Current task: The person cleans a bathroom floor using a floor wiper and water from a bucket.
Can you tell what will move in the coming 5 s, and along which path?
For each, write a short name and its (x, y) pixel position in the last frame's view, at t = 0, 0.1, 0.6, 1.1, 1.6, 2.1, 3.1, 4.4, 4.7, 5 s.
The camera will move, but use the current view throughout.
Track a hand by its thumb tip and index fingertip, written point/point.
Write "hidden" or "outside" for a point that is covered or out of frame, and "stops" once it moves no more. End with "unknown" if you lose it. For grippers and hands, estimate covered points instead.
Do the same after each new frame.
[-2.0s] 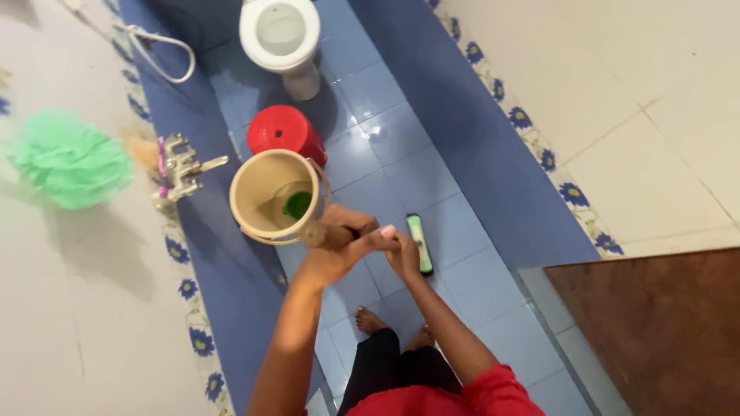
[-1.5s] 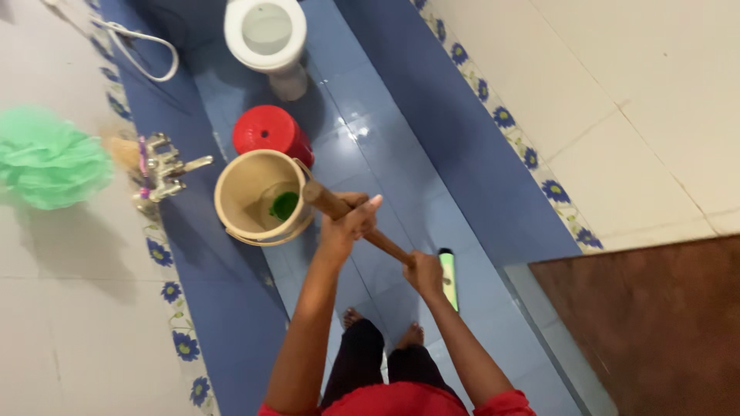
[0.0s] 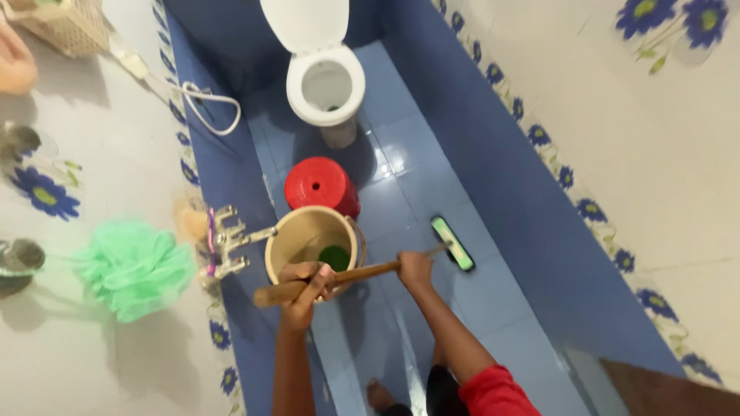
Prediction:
green floor wiper with wooden handle: (382, 268) (402, 262) (435, 240) (388, 138) (382, 97) (368, 23) outside (352, 74) (364, 160) (372, 259)
left hand: (324, 270)/(322, 288) (344, 246)/(347, 266) (421, 204)/(407, 229) (386, 174)/(383, 182) (398, 125)/(396, 134) (390, 41)/(388, 50) outside (338, 51)/(339, 63) (348, 156)/(353, 176) (358, 302)/(368, 319)
right hand: (398, 264)/(399, 262) (417, 260)/(419, 260) (440, 251)/(442, 239) (370, 189)/(375, 174) (378, 133)/(381, 133) (373, 54)/(369, 62) outside/(381, 2) (369, 101)/(361, 94) (375, 171)/(368, 171) (377, 259)/(377, 254)

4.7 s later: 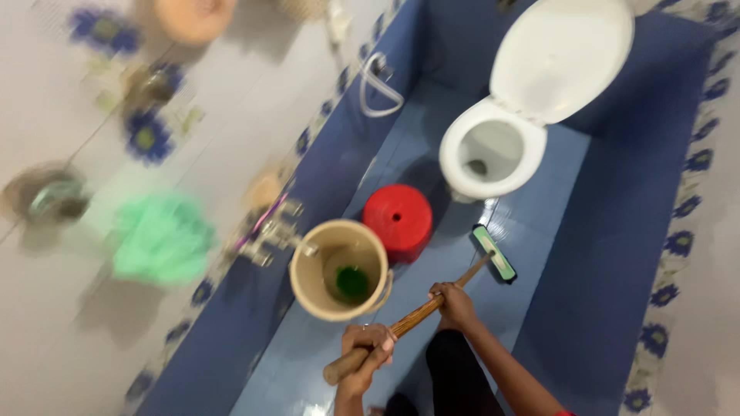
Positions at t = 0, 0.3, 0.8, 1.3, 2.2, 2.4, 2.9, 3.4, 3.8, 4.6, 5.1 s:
green floor wiper with wooden handle: (425, 310) (338, 402) (371, 394) (480, 297) (507, 251) (520, 229) (463, 299) outside outside outside outside
left hand: (392, 341)/(378, 360) outside outside (449, 365)/(443, 373) (494, 326)/(477, 337) (510, 283)/(494, 294) (442, 340)/(437, 348) outside outside outside outside
right hand: (437, 301)/(430, 294) (358, 374)/(362, 368) (392, 365)/(387, 356) (447, 311)/(457, 313) (474, 279)/(481, 281) (489, 251)/(494, 254) (452, 285)/(452, 280) outside outside outside outside

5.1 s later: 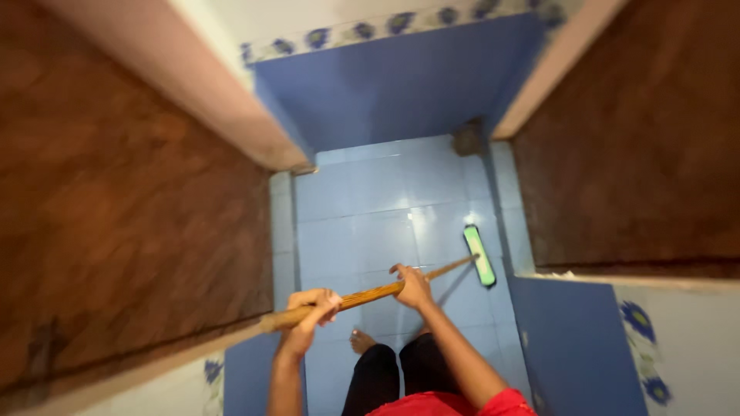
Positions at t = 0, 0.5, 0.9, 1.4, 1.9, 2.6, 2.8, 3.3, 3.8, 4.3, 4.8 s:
green floor wiper with wooden handle: (385, 290) (238, 346) (237, 332) (378, 258) (269, 299) (266, 292) (284, 265) (339, 228) (349, 209) (254, 193) (321, 133)
left hand: (334, 298)/(320, 319) (133, 404)/outside (127, 394)/(134, 411) (346, 289)/(344, 297) (200, 361)/(211, 357) (220, 367)/(231, 365) (255, 324)/(261, 338) (299, 265)/(304, 271) (319, 233)/(322, 240) (198, 209)/(199, 217) (269, 124)/(271, 134)
right hand: (392, 289)/(393, 272) (263, 342)/(260, 331) (273, 326)/(273, 316) (380, 247)/(390, 241) (289, 297)/(294, 290) (283, 289)/(280, 281) (295, 261)/(293, 251) (345, 234)/(344, 213) (352, 202)/(362, 186) (270, 200)/(279, 193) (347, 149)/(346, 142)

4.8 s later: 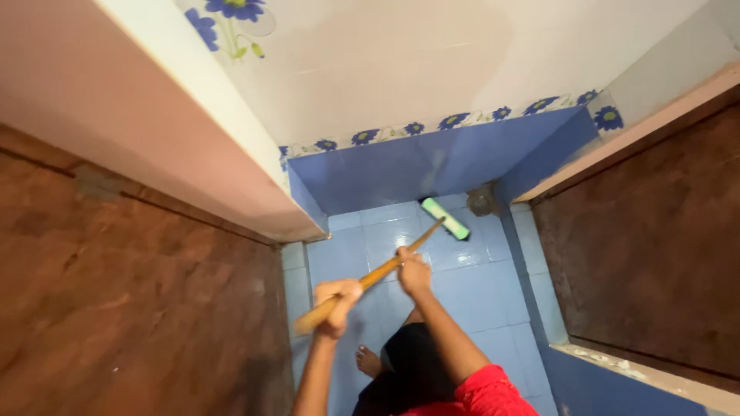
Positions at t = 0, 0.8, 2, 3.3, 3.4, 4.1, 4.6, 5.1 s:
green floor wiper with wooden handle: (387, 267) (438, 214) (517, 313) (534, 325) (544, 356) (537, 371) (442, 210) (512, 287)
left hand: (353, 291)/(355, 301) (410, 206)/(393, 219) (519, 283)/(495, 278) (553, 291)/(525, 290) (564, 326)/(537, 324) (564, 373)/(537, 347) (400, 152)/(384, 167) (511, 224)/(491, 226)
right hand: (400, 263)/(398, 255) (431, 212)/(440, 213) (509, 330)/(510, 324) (513, 334)/(514, 324) (519, 365)/(525, 358) (516, 365)/(514, 364) (429, 224)/(433, 213) (491, 302)/(499, 296)

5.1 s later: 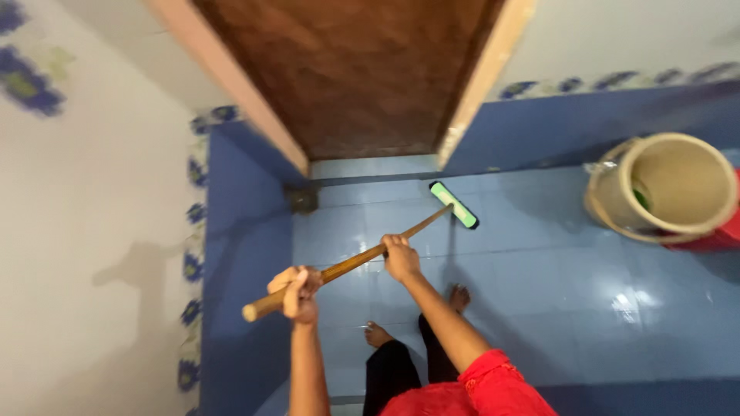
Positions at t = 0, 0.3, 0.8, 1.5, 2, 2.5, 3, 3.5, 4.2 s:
green floor wiper with wooden handle: (372, 253) (477, 240) (647, 295) (576, 141) (666, 198) outside outside outside outside
left hand: (301, 276)/(301, 295) (429, 238)/(419, 253) (646, 255)/(620, 258) (583, 82)/(569, 92) (662, 148)/(657, 151) outside outside outside outside
right hand: (389, 255)/(385, 246) (476, 245)/(479, 234) (629, 298)/(640, 293) (538, 163)/(541, 160) (642, 217)/(646, 212) outside outside outside outside

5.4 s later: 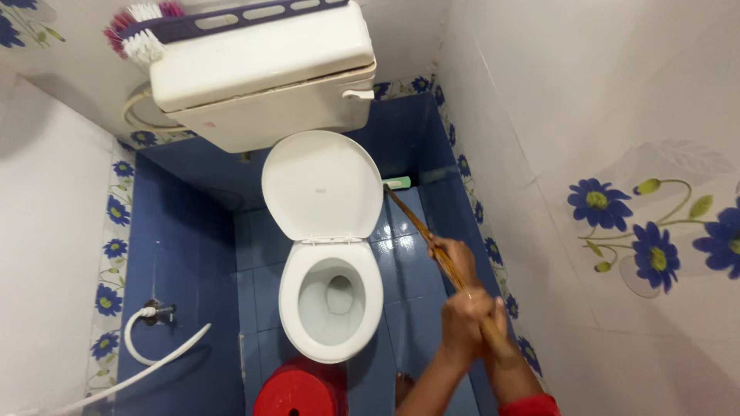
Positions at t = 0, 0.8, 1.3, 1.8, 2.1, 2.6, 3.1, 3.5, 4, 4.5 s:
green floor wiper with wooden handle: (436, 248) (393, 333) outside outside outside outside outside outside outside outside
left hand: (498, 298)/(486, 315) outside outside outside outside outside outside outside outside outside
right hand: (435, 249)/(430, 256) (392, 331)/(389, 326) outside outside outside outside outside outside outside outside

